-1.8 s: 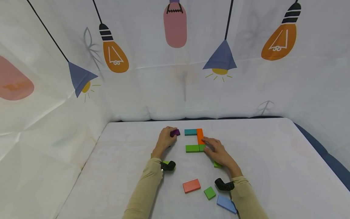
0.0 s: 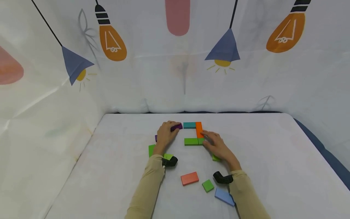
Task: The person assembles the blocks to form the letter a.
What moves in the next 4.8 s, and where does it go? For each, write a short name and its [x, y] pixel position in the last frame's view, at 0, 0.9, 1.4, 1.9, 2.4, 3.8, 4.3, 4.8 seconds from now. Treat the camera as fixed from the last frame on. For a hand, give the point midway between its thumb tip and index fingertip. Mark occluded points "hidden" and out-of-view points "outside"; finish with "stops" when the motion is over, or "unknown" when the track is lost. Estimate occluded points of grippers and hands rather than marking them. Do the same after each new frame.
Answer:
left hand: [179, 127] [180, 126] [180, 126] [181, 126] [180, 126] [175, 119] [173, 123] [168, 134]

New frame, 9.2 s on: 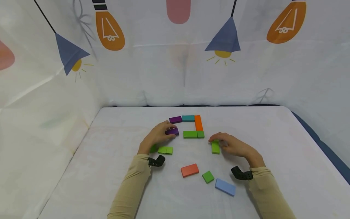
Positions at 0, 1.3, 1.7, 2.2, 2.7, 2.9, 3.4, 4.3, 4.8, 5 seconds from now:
lime green rectangular block: [215, 147] [213, 147] [212, 147] [210, 146] [208, 144] [208, 144] [207, 143] stops
right hand: [219, 145] [214, 149] [213, 150] [211, 149] [208, 146] [207, 145] [206, 144] stops

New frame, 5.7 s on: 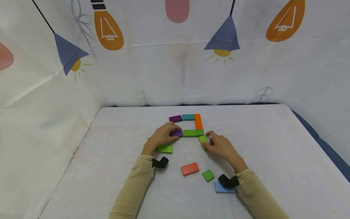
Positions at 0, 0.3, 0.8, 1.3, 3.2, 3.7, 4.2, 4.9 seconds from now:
left hand: [180, 135] [180, 135] [180, 135] [181, 135] [182, 134] [182, 134] [180, 132] [166, 129]

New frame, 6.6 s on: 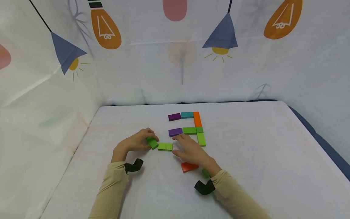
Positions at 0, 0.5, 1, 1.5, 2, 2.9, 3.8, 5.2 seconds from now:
green rectangular block: [152, 142] [152, 143] [152, 143] [152, 141] [153, 140] [157, 137] [159, 138] [164, 141]
lime green block with center line: [165, 147] [165, 147] [165, 147] [165, 146] [166, 147] [171, 148] [176, 149] [179, 152]
left hand: [153, 146] [153, 146] [153, 146] [154, 145] [155, 143] [160, 139] [162, 139] [165, 139]
right hand: [173, 148] [166, 148] [165, 148] [166, 148] [167, 149] [172, 150] [177, 151] [179, 155]

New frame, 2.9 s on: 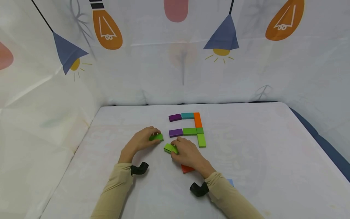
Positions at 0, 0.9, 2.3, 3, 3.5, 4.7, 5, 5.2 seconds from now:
green rectangular block: [157, 137] [159, 139] [164, 142] stops
lime green block with center line: [171, 149] [176, 150] [179, 153] [178, 155] [176, 155] [172, 156] stops
left hand: [160, 139] [163, 139] [165, 140] [166, 139] [167, 140] unknown
right hand: [172, 151] [177, 152] [179, 156] [177, 158] [174, 157] [173, 159] stops

